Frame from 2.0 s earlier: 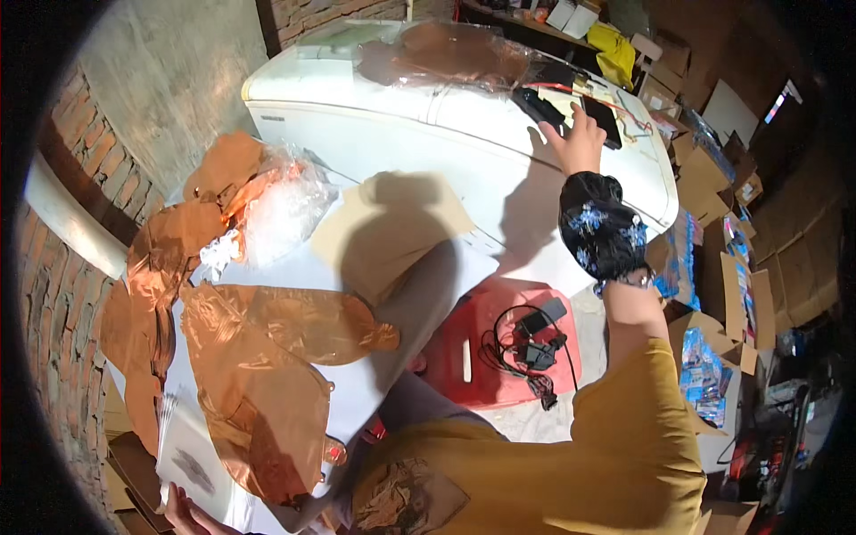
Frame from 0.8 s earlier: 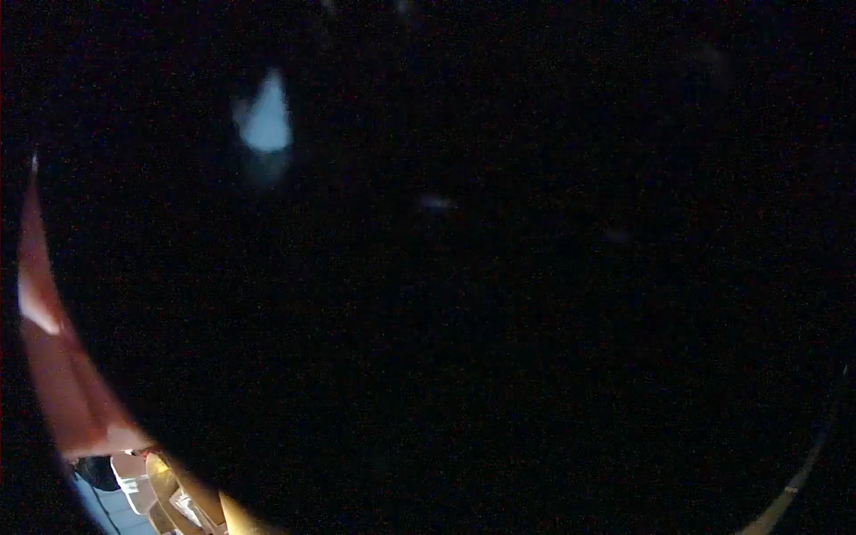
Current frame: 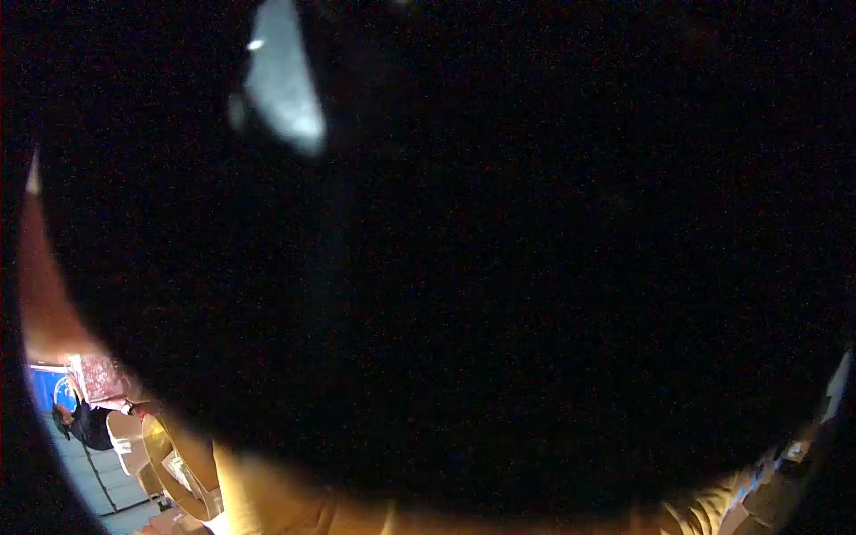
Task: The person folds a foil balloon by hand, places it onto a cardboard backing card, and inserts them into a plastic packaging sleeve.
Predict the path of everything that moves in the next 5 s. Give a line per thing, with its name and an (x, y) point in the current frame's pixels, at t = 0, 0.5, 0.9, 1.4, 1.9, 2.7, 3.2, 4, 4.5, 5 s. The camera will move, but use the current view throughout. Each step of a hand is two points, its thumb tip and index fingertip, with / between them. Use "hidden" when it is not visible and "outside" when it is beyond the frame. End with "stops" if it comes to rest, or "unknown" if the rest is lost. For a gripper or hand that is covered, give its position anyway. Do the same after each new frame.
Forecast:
black handheld device: (448, 234) (439, 248) (476, 181) (499, 134) (402, 258) (453, 249) (494, 50) (518, 284) (508, 324) (613, 248)
left hand: (310, 241)/(174, 15) (365, 178)/outside (414, 165)/outside (459, 163)/outside (436, 148)/outside (482, 147)/outside (431, 135)/outside (343, 362)/(292, 50) (271, 253)/outside (505, 282)/(530, 101)
right hand: (663, 254)/(633, 46) (652, 247)/(644, 63) (656, 254)/(665, 83) (660, 239)/(675, 88) (638, 203)/(660, 60) unknown

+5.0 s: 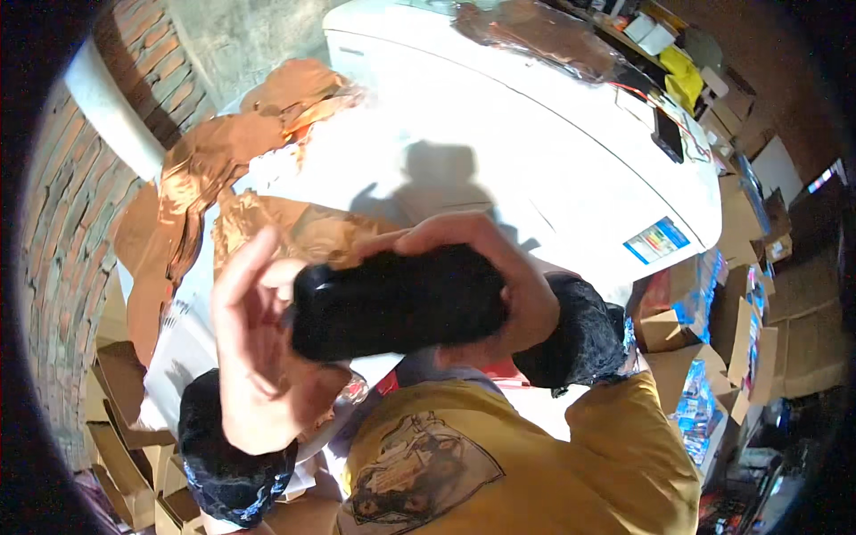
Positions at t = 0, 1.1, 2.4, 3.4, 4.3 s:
black handheld device: (399, 302) (681, 165) (691, 185) stops
copper foil balloon: (301, 234) (301, 234) (301, 234) (256, 325) (253, 305)
left hand: (336, 377)/(260, 229) (186, 445)/(156, 419) (277, 388)/(263, 356) (319, 344)/(316, 313) (328, 343)/(323, 319)
right hand: (435, 361)/(407, 235) (687, 170)/(705, 179) (521, 174)/(505, 157) (345, 265)/(334, 262) (327, 308)/(312, 301)

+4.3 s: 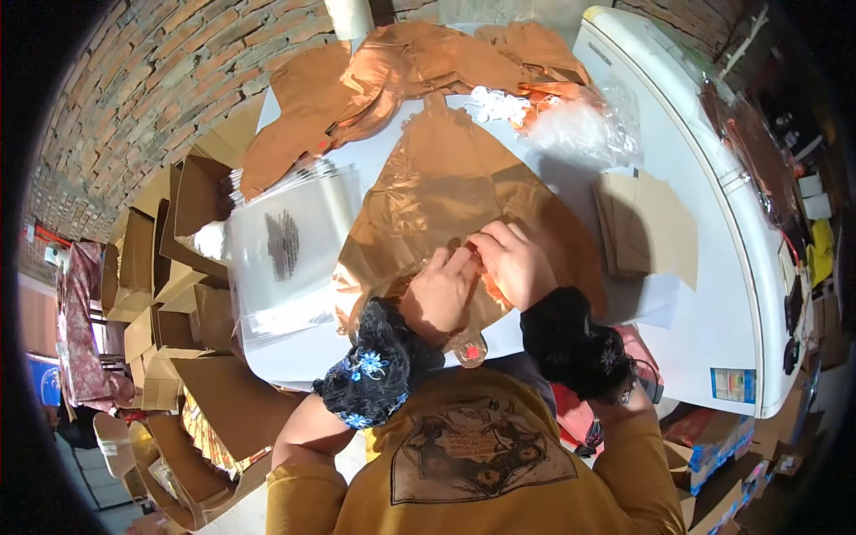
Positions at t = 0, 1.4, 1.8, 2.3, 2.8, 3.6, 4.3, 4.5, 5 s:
copper foil balloon: (452, 214) (425, 250) (428, 236) (433, 231) (438, 233) (432, 229) (436, 233) (440, 231) (445, 227)
left hand: (463, 286)/(473, 262) (384, 349)/(375, 342) (430, 334)/(420, 328) (480, 317)/(478, 298) (450, 323)/(451, 289) (454, 323)/(454, 292) (350, 316)/(328, 297) (367, 303)/(352, 288) (374, 301)/(363, 292)
right hand: (485, 255)/(475, 241) (472, 264)/(477, 241) (478, 262)/(477, 243) (483, 254)/(478, 243) (481, 251)/(478, 243) (471, 269)/(469, 236) (476, 266)/(471, 232) stops

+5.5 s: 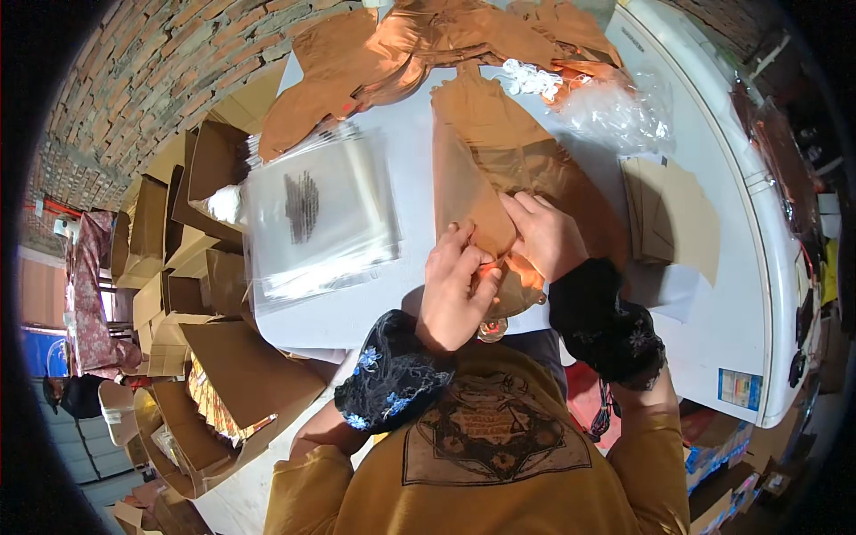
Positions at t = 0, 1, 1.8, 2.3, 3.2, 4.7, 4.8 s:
left hand: (493, 276)/(485, 259) (471, 256)/(481, 238) (478, 255)/(486, 235) (481, 254)/(490, 229) (494, 256)/(509, 231) (478, 164)/(456, 126) (478, 164)/(456, 127)
right hand: (514, 235)/(501, 195) (522, 225)/(499, 176) (541, 220)/(539, 203) (538, 227)/(537, 213) (538, 220)/(538, 207) (516, 263)/(518, 234) (516, 264)/(519, 234)

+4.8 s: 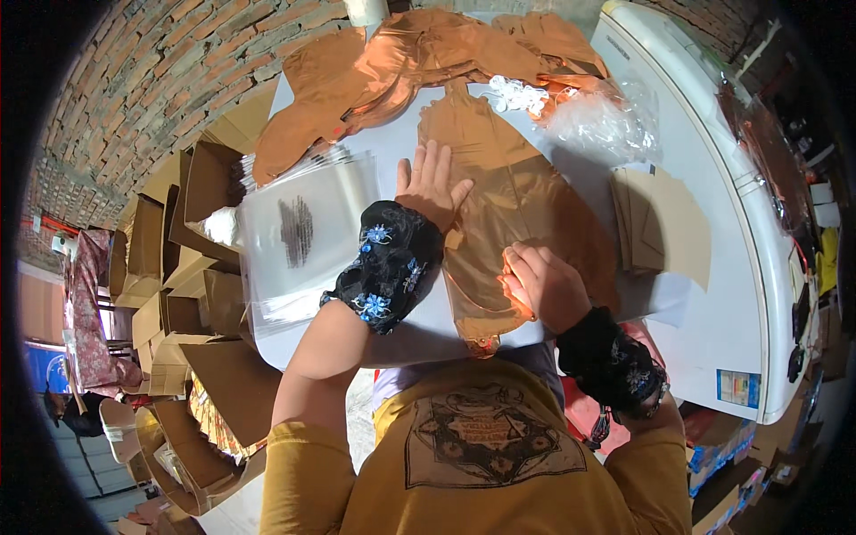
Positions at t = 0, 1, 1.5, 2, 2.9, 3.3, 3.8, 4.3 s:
left hand: (466, 184)/(444, 147) (491, 255)/(489, 210) (489, 260)/(489, 217) (490, 260)/(492, 214) (484, 280)/(473, 215) (487, 265)/(496, 227) (464, 237)/(469, 221) (469, 225)/(460, 209)
right hand: (507, 281)/(508, 252) (507, 281)/(507, 256) (558, 289)/(571, 261) (593, 296)/(618, 279) (488, 305)/(494, 284) (512, 292)/(518, 276) (500, 312)/(501, 289) (485, 349)/(498, 312)

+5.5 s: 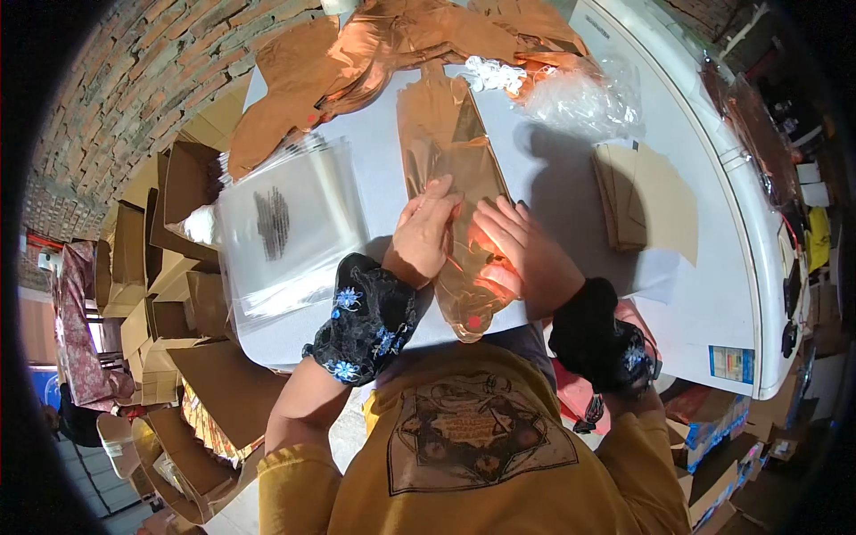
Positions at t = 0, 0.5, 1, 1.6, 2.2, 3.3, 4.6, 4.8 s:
left hand: (445, 218)/(459, 194) (446, 223)/(458, 192) (438, 220)/(445, 177) (420, 174)/(418, 142) (429, 157)/(419, 130) (462, 152)/(454, 116) (466, 184)/(460, 151) (467, 185)/(459, 153)
right hand: (488, 270)/(481, 219) (470, 238)/(461, 188) (455, 251)/(447, 201) (452, 257)/(444, 221) (449, 262)/(439, 223) (448, 262)/(447, 223) (465, 151)/(463, 121) (458, 146)/(462, 110)

